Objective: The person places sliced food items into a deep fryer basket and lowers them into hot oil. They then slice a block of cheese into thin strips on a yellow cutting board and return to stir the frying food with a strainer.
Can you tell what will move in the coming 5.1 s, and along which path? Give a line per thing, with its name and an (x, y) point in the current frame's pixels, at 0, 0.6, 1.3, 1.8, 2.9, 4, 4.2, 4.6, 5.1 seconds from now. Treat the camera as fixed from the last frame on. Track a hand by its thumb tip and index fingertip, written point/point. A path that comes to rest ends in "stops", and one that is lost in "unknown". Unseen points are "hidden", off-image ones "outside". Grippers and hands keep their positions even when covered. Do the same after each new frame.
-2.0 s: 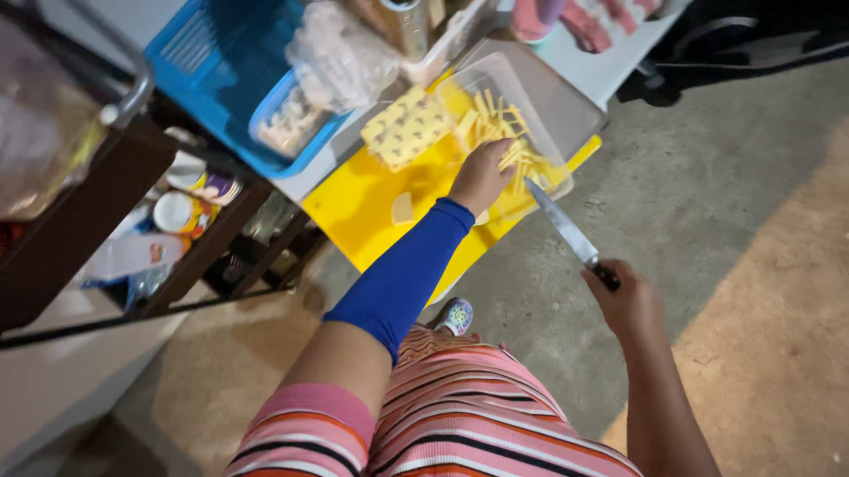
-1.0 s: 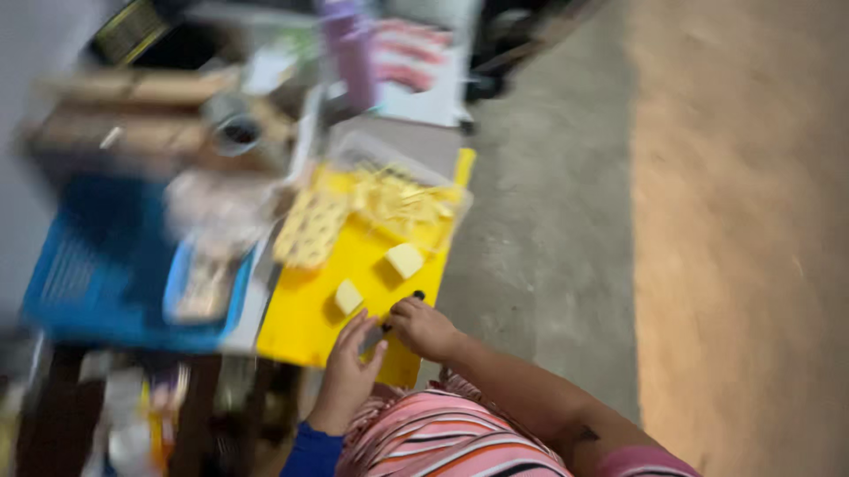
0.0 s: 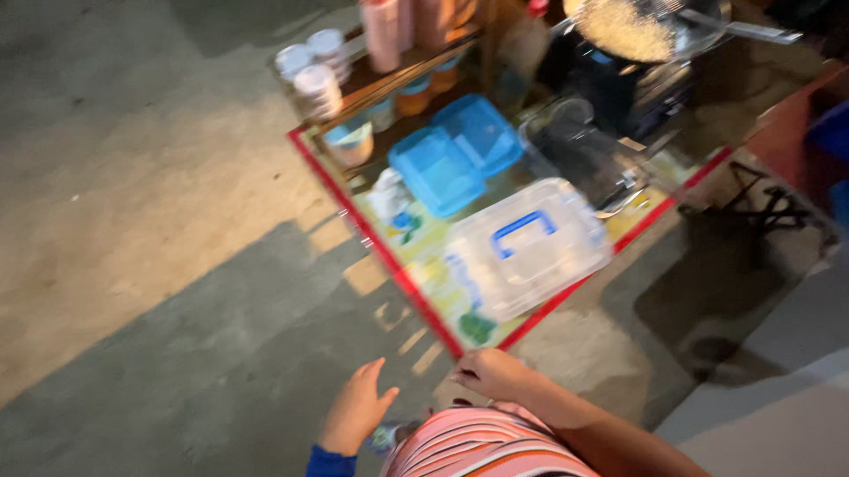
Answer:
long-handled wire mesh strainer: (677, 11) (677, 11) (679, 8) (687, 9) outside (661, 9) (645, 19) outside outside
batch of frying potato fries: (624, 27) (624, 27) (624, 27) (624, 27) (632, 29) (599, 46) (586, 50) (609, 27) (615, 32)
left hand: (394, 388)/(378, 356) (595, 207)/(590, 183) (721, 172)/(707, 151) (733, 55)/(717, 39) (647, 174)/(633, 182) (686, 182)/(655, 209) (682, 188)/(651, 218) (688, 186)/(656, 213) (689, 183)/(654, 205)
right hand: (455, 380)/(458, 376) (752, 199)/(748, 195) (762, 48)/(757, 24) (811, 2)/outside outside outside outside outside outside

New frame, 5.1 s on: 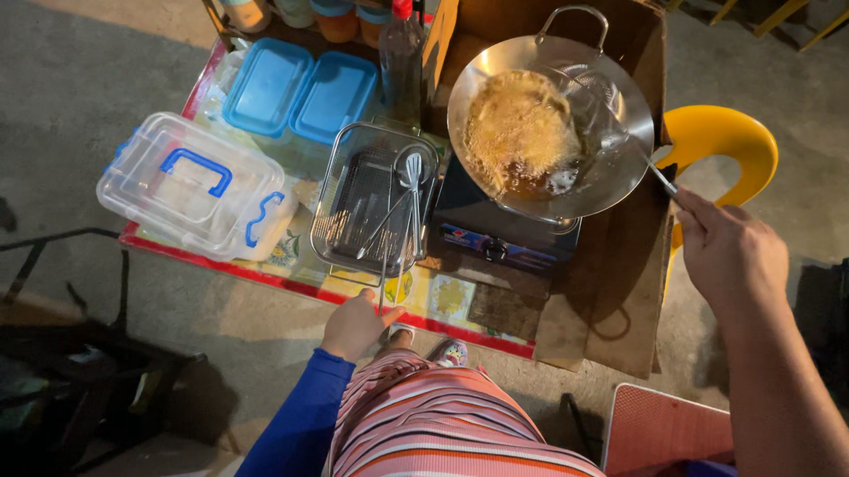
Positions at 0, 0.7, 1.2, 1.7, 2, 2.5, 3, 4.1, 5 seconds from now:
long-handled wire mesh strainer: (613, 126) (581, 134) (576, 150) (603, 120) (583, 131) (584, 150) (559, 165) (622, 116) (604, 86)
long metal tongs: (407, 236) (407, 236) (407, 236) (407, 236) (407, 236) (407, 236) (407, 236) (403, 235) (321, 277)
left hand: (401, 309)/(369, 296) (394, 320)/(353, 301) (392, 322)/(362, 304) (374, 293)/(355, 273) (358, 283)/(347, 262) (335, 272)/(331, 250) (319, 282)/(318, 260) (398, 302)/(388, 306) (292, 356)/(278, 325)
right hand: (683, 212)/(682, 197) (671, 213)/(663, 193) (676, 223)/(670, 205) (672, 220)/(675, 201) (647, 245)/(655, 225) (619, 296)/(633, 282) (621, 269)/(626, 261) (717, 236)/(728, 221) (713, 164)/(715, 153)

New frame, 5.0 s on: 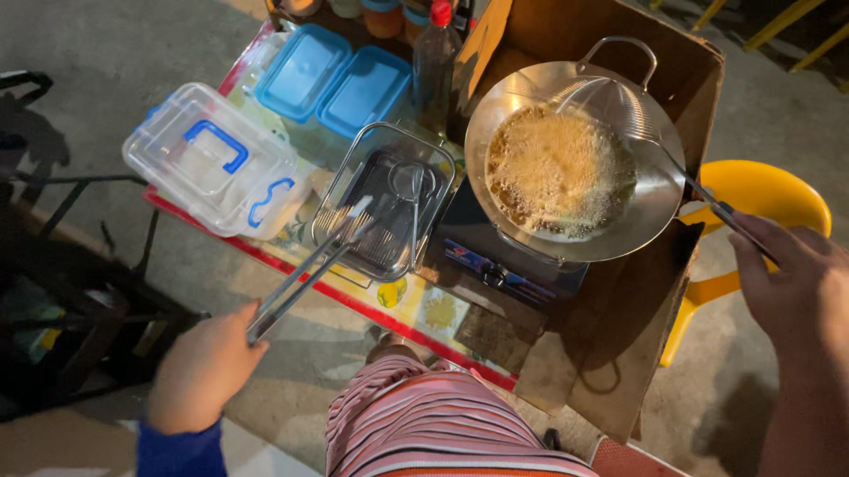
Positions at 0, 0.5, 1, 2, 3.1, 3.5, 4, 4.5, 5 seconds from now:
long-handled wire mesh strainer: (634, 129) (600, 148) (613, 153) (599, 193) (619, 135) (612, 149) (611, 172) (627, 160) (634, 181)
long metal tongs: (312, 269) (301, 309) (394, 165) (449, 150) (436, 166) (416, 165) (411, 166) (430, 171) (435, 162)
batch of frying potato fries: (550, 168) (550, 168) (550, 168) (536, 157) (550, 153) (557, 166) (557, 166) (545, 164) (546, 162)
left hand: (265, 343)/(258, 309) (211, 376)/(234, 324) (307, 219)/(318, 174) (386, 145)/(394, 145) (358, 191)/(386, 157) (330, 199)/(349, 152) (330, 201)/(350, 155) (355, 199)/(379, 164) (369, 168)/(379, 164)
right hand: (737, 234)/(742, 222) (692, 248)/(691, 236) (692, 267)/(697, 255) (670, 298)/(665, 287) (679, 251)/(683, 239) (677, 265)/(677, 247) (697, 281)/(689, 258) (703, 279)/(712, 259) (699, 293)/(699, 278)

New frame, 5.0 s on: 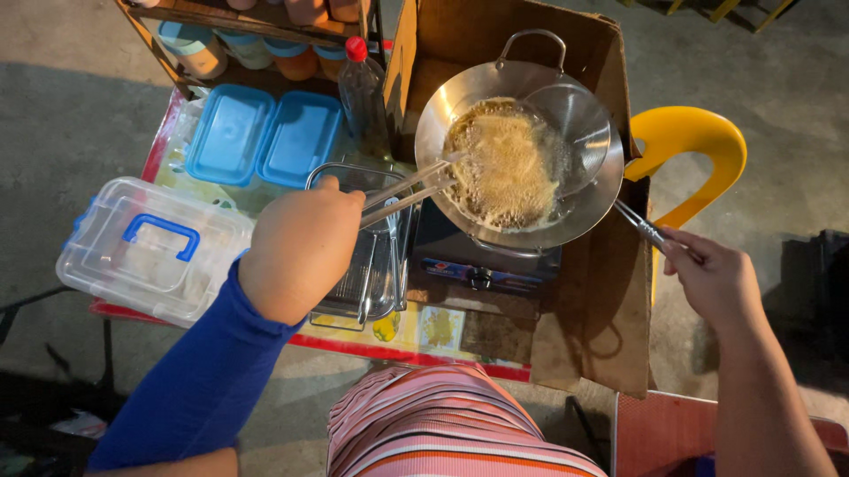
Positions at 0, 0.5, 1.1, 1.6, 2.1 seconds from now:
long-handled wire mesh strainer: (581, 159) (555, 166) (566, 146) (561, 134) (553, 159)
long metal tongs: (398, 196) (404, 183) (416, 190) (399, 206) (397, 211)
left hand: (340, 225)/(348, 217) (346, 213)/(355, 203) (349, 236)/(368, 198) (338, 268)/(346, 218) (319, 280)/(327, 230)
right hand: (669, 244)/(664, 230) (654, 242)/(645, 231) (668, 240)/(670, 224) (642, 224)/(639, 209) (645, 252)/(637, 228)

